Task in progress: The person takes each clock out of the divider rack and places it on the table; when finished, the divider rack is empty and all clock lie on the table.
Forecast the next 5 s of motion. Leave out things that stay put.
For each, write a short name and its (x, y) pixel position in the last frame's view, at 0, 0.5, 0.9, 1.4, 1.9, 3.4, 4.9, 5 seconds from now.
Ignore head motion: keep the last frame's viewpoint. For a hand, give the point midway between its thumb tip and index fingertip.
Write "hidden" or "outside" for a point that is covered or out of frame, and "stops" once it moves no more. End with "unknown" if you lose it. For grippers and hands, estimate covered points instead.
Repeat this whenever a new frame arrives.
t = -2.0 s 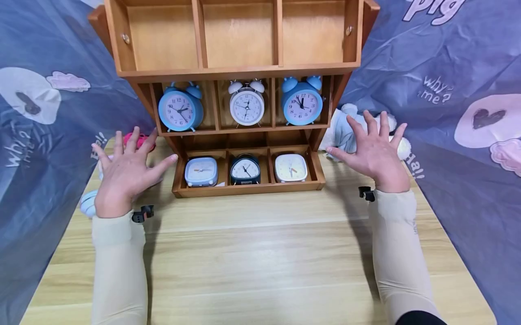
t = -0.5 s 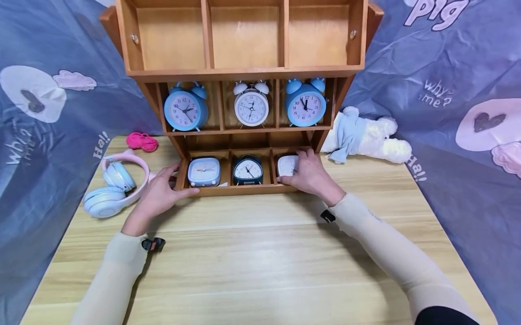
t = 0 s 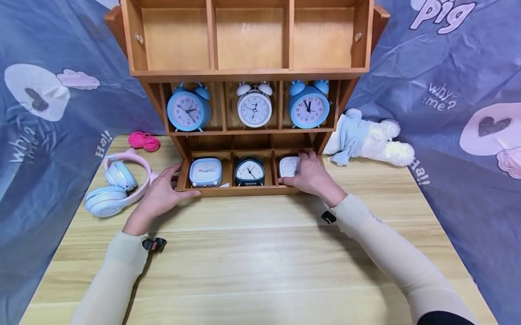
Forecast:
white square alarm clock: (290, 168) (290, 168) (290, 167) (293, 165) (299, 162) (336, 165) (346, 172) (346, 172)
right hand: (296, 167) (296, 167) (296, 168) (300, 164) (306, 160) (343, 164) (354, 170) (353, 171)

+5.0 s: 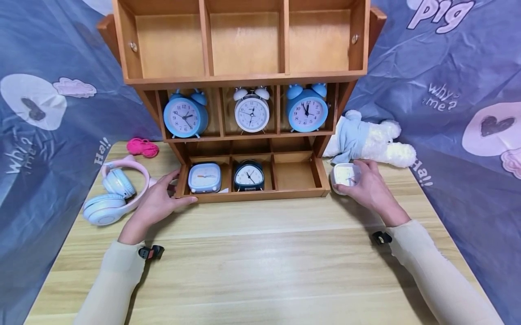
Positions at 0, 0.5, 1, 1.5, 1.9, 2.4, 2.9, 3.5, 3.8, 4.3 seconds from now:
right hand: (354, 173) (353, 174) (354, 173) (355, 172) (360, 166) (342, 162) (311, 167) (283, 171) (270, 173) (255, 175)

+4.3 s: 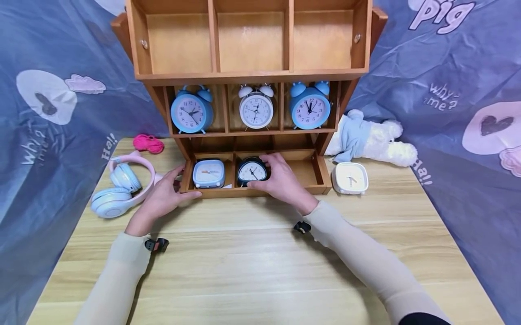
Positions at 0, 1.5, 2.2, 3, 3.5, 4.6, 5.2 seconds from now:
dark green round alarm clock: (252, 172) (249, 170) (249, 168) (255, 163) (264, 162) (306, 172) (332, 171)
right hand: (258, 172) (250, 171) (252, 169) (256, 164) (265, 163) (308, 171) (334, 171)

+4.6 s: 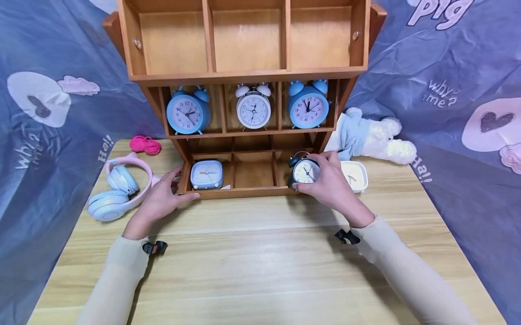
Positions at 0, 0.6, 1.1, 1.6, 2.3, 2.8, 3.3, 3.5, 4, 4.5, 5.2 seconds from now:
dark green round alarm clock: (305, 172) (333, 171) (361, 169) (387, 169) (385, 173) stops
right hand: (307, 170) (333, 170) (365, 164) (391, 164) (392, 168) (389, 170) (390, 169) (391, 169) (393, 164) (370, 165) (314, 174)

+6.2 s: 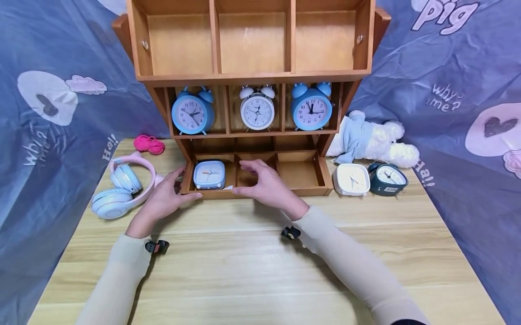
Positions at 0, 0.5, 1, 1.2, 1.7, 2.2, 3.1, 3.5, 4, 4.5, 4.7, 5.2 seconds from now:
light blue square alarm clock: (209, 174) (209, 174) (209, 174) (207, 172) (205, 172) (204, 172) (205, 171) (205, 169) (203, 167) (201, 169) (202, 172) (203, 183)
right hand: (240, 177) (220, 177) (211, 169) (212, 169) (208, 172) (208, 171) (208, 173) (209, 172) (205, 169) (205, 168) (205, 171) (206, 183)

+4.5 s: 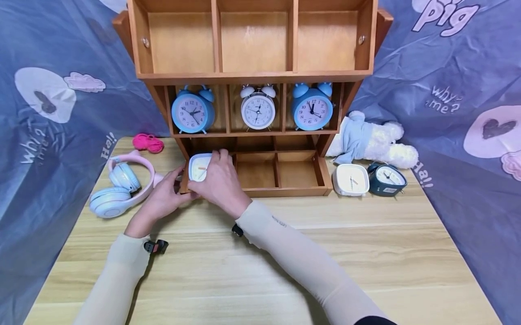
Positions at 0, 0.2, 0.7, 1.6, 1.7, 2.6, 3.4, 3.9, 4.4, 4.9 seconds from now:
light blue square alarm clock: (201, 168) (201, 171) (202, 182) (207, 205) (205, 209) (207, 214) (208, 214) stops
right hand: (205, 167) (205, 171) (206, 182) (211, 206) (210, 210) (212, 213) (212, 212) (218, 208) (238, 192) (275, 155)

